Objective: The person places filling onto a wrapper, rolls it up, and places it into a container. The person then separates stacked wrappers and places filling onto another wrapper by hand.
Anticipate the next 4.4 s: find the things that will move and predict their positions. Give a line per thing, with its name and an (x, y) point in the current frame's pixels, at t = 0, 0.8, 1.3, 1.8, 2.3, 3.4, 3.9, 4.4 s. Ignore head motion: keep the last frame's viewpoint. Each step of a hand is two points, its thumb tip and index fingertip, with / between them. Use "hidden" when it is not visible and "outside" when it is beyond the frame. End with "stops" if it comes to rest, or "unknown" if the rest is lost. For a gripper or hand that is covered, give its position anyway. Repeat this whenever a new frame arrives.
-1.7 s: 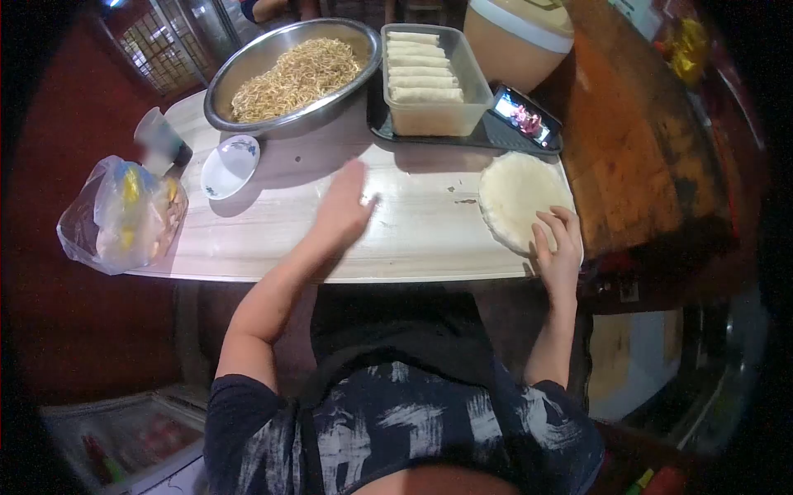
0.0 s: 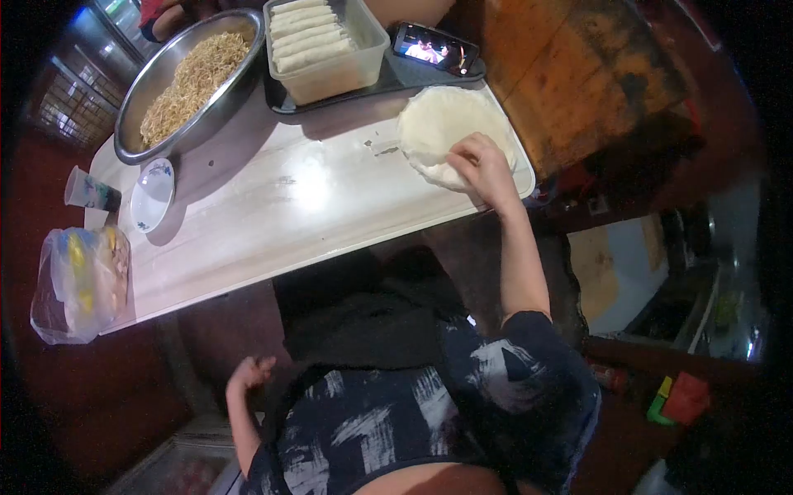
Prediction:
thin round wrapper: (454, 136) (455, 127) (513, 56) (435, 143) (447, 137) (421, 171) (426, 183) (412, 160)
left hand: (273, 358)/(265, 359) (424, 174)/(435, 143) (421, 162)/(425, 134) (389, 146)/(396, 144) (395, 147)/(395, 143) (384, 142)/(384, 141) (400, 150)/(397, 144) (383, 149)/(383, 143)
right hand: (451, 157)/(455, 150) (461, 137)/(463, 123) (515, 23)/(517, 12) (437, 112)/(438, 97) (408, 159)/(412, 155) (401, 154)/(404, 153) (402, 147)/(410, 149) (434, 141)/(434, 144)

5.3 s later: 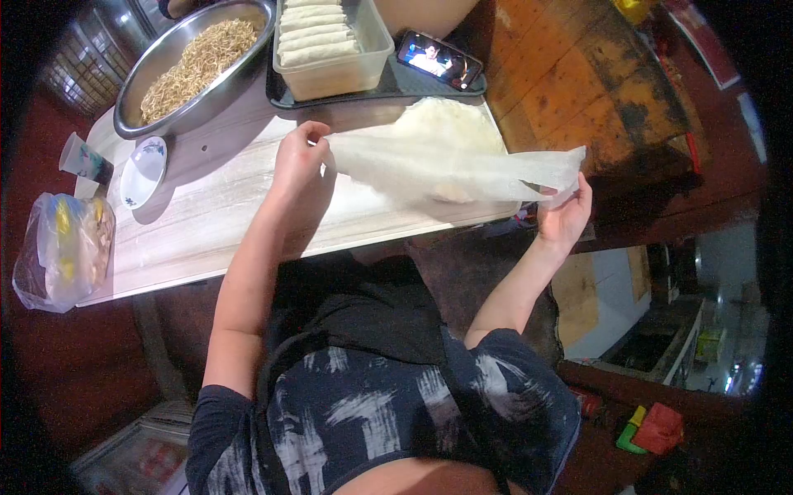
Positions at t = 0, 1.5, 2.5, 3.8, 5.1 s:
thin round wrapper: (428, 171) (256, 181) (356, 170) (356, 170) hidden
thin round wrapper: hidden (440, 151) (440, 139) (340, 141) (324, 153)
left hand: (325, 139)/(328, 126) (209, 164)/(204, 132) (297, 137)/(288, 109) (304, 96)/(298, 84) (396, 184)/(411, 167)
right hand: (581, 173)/(569, 156) (300, 152)/(289, 136) (421, 176)/(429, 152) (443, 186)/(449, 180) (423, 172)/(432, 168)

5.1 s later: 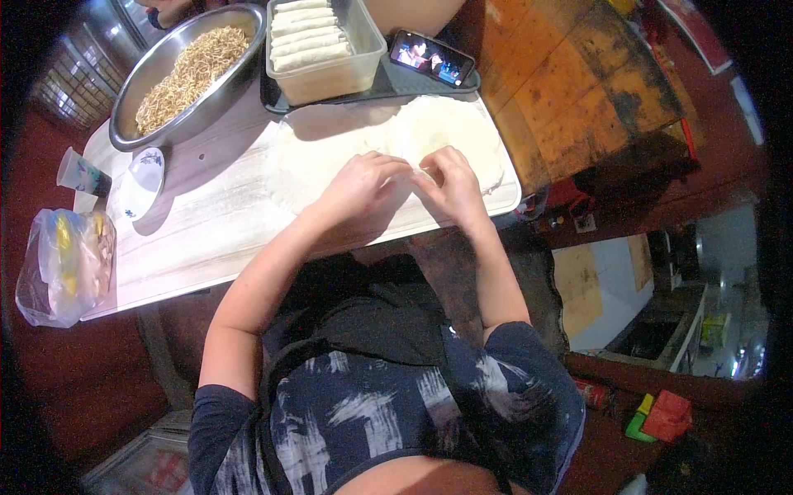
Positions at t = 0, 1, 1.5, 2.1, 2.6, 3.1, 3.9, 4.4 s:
thin round wrapper: (451, 140) (470, 115) (428, 140) (431, 140) (417, 165) (385, 189) (262, 215) (232, 203)
thin round wrapper: hidden hidden hidden (427, 168) (432, 135) (456, 136) (333, 155) hidden
left hand: (394, 184)/(408, 166) (412, 158)/(413, 135) (401, 180)/(403, 165) (403, 178)/(404, 156) (405, 162)/(400, 149) (367, 151)/(365, 149) (241, 177)/(246, 173) (188, 188)/(192, 193)
right hand: (420, 170)/(429, 166) (536, 54)/(524, 51) (421, 178)/(424, 170) (431, 158)/(434, 157) (450, 129)/(458, 126) (484, 69)/(488, 68) (334, 149)/(331, 112) (252, 152)/(249, 134)

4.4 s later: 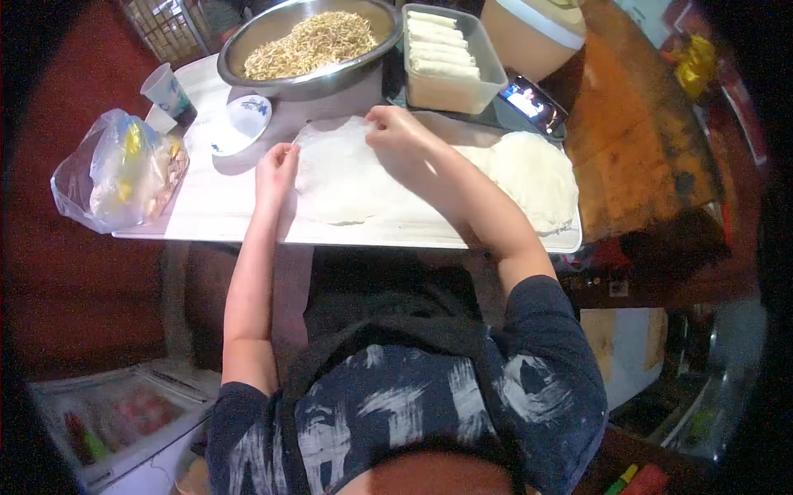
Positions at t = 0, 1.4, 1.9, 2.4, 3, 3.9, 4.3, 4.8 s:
thin round wrapper: (344, 171) (320, 183) (320, 183) (320, 183) (320, 183) hidden hidden hidden
thin round wrapper: hidden (424, 160) (420, 153) (382, 144) (318, 107) (348, 184) stops
left hand: (296, 143)/(295, 150) (364, 158)/(360, 149) (372, 153)/(362, 129) (347, 142)/(368, 146) (276, 131)/(274, 118) (321, 143)/(324, 136) (311, 120)/(304, 127) (305, 116)/(298, 130)
right hand: (371, 133)/(370, 117) (446, 132)/(458, 126) (422, 119)/(415, 91) (374, 105)/(348, 64) (356, 104)/(358, 94) (372, 117)/(361, 112) (296, 79)/(285, 71) (325, 82)/(317, 79)

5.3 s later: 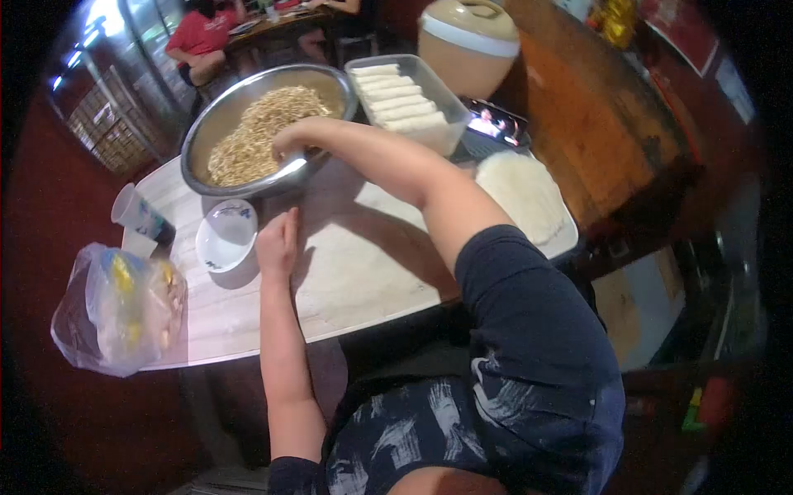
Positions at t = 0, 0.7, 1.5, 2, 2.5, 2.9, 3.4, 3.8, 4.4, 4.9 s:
handful of shredded filling: hidden hidden hidden hidden hidden hidden hidden (289, 149) (283, 128) (330, 233)
left hand: (294, 208)/(294, 221) (293, 207)/(293, 217) (292, 206)/(293, 219) (290, 207)/(289, 223) (289, 208)/(290, 223) (290, 207)/(290, 223) (290, 208)/(288, 222) (289, 207)/(288, 224) (288, 208)/(290, 223) (264, 212)/(282, 222)
right hand: (284, 163)/(291, 163) (293, 167)/(281, 156) (288, 161)/(296, 162) (291, 160)/(280, 155) (291, 162)/(285, 164) (286, 158)/(277, 157) (293, 163)/(279, 158) (294, 156)/(277, 152) (286, 136)/(263, 135) (339, 236)/(319, 239)

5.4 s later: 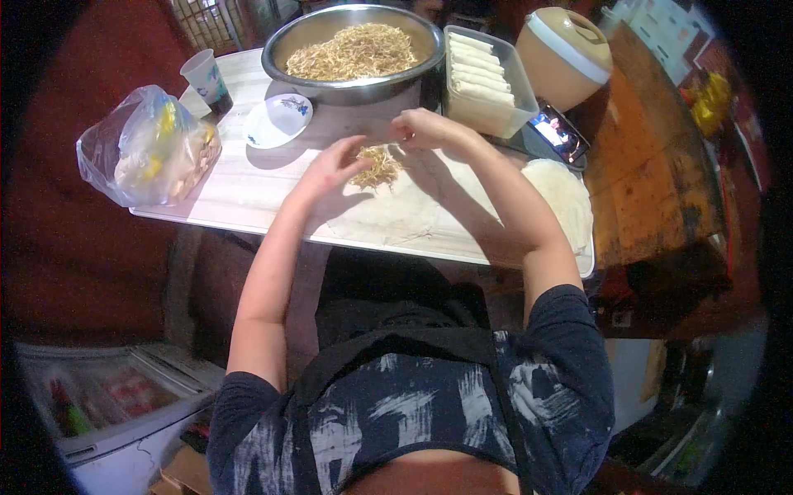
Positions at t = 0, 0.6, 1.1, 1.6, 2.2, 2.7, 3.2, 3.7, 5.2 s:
left hand: (368, 159)/(362, 136) (381, 185)/(374, 130) (390, 182)/(389, 154) (375, 185)/(370, 149) (361, 174)/(363, 159) (371, 182)/(367, 146) (378, 181)/(376, 140) (377, 184)/(376, 139) (369, 182)/(367, 137)
right hand: (404, 145)/(393, 133) (394, 156)/(396, 149) (432, 169)/(433, 163) (405, 169)/(402, 158) (377, 167)/(374, 160) (379, 180)/(372, 153) (388, 181)/(377, 156) (392, 177)/(389, 148) (394, 163)/(389, 145)

